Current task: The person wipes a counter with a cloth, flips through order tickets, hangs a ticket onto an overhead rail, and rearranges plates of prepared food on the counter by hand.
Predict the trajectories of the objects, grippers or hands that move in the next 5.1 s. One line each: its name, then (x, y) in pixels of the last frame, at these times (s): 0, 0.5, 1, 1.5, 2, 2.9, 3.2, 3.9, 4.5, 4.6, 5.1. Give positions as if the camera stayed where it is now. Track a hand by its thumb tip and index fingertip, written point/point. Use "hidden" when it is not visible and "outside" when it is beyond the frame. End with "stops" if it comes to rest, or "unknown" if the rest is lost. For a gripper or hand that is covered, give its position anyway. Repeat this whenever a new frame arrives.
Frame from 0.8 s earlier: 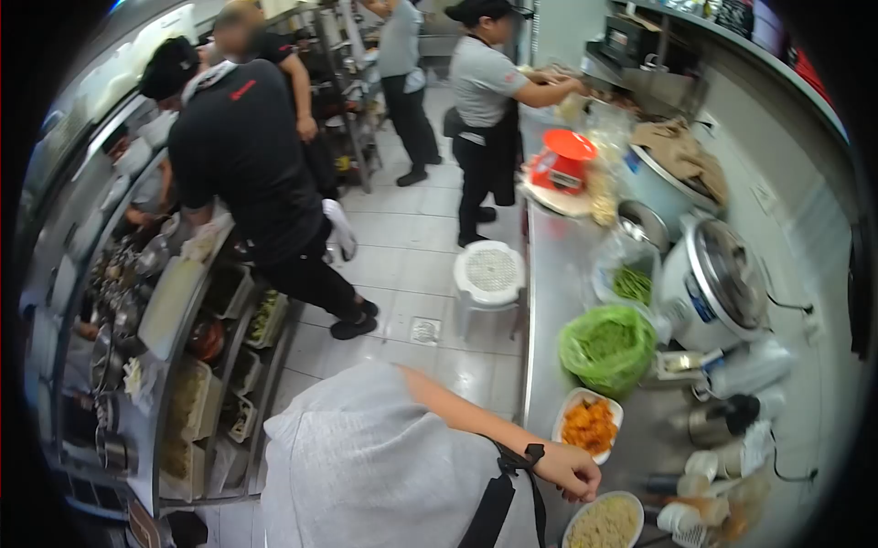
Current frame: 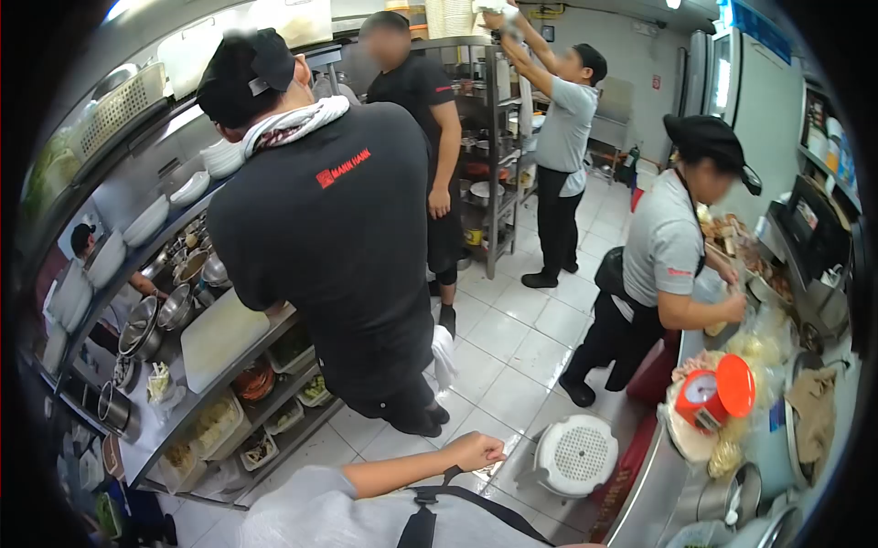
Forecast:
left hand: (504, 457)/(484, 457) (427, 450)/(425, 457) (462, 443)/(461, 447) (454, 450)/(448, 455) (463, 445)/(458, 448) (476, 427)/(469, 428) (470, 412)/(471, 414) (492, 407)/(495, 408) (479, 431)/(475, 432) (478, 434)/(474, 435) (471, 477)/(469, 480)
right hand: (536, 510)/(535, 510) (560, 432)/(558, 436) (570, 411)/(567, 416) (575, 432)/(572, 437) (574, 422)/(573, 427) (580, 413)/(576, 416) (586, 418)/(582, 422) (588, 423)/(583, 426) (581, 484)/(577, 484) (569, 502)/(565, 501) outside

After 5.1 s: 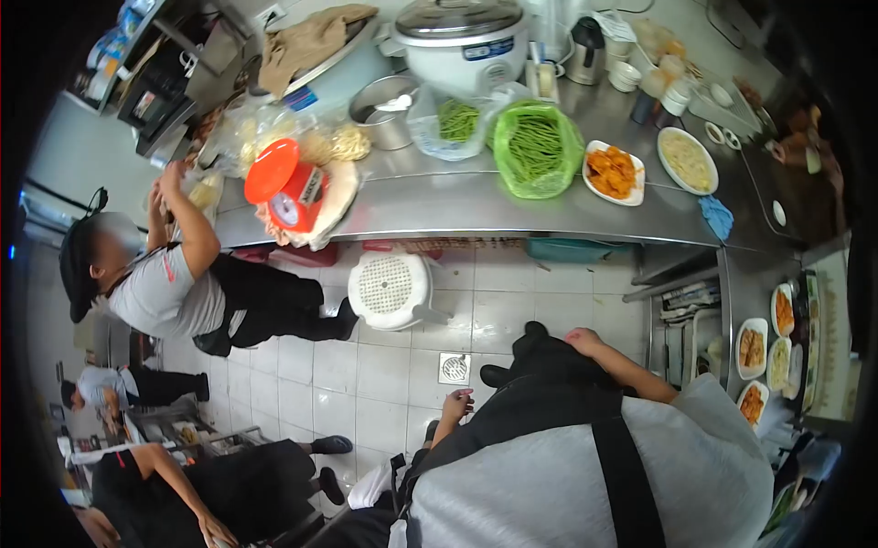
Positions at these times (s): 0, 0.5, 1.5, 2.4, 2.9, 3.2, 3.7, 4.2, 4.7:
blue cloth: (715, 215) (715, 215) (715, 215) (715, 215) (715, 215) (712, 212) (700, 229) (701, 261) (705, 218)
left hand: (466, 394)/(470, 392) (494, 354)/(498, 354) (610, 297)/(607, 300) (623, 306)/(619, 305) (625, 303)/(618, 305) (633, 301)/(624, 305) (653, 278)/(646, 285) (644, 227)/(648, 223) (603, 154)/(607, 152)
right hand: (562, 341)/(563, 341) (700, 236)/(693, 232) (811, 163)/(825, 173) (820, 165)/(819, 165) (807, 162)/(812, 160) (725, 222)/(728, 216) (708, 229)/(709, 234) (704, 239)/(708, 246) (705, 190)/(717, 207)

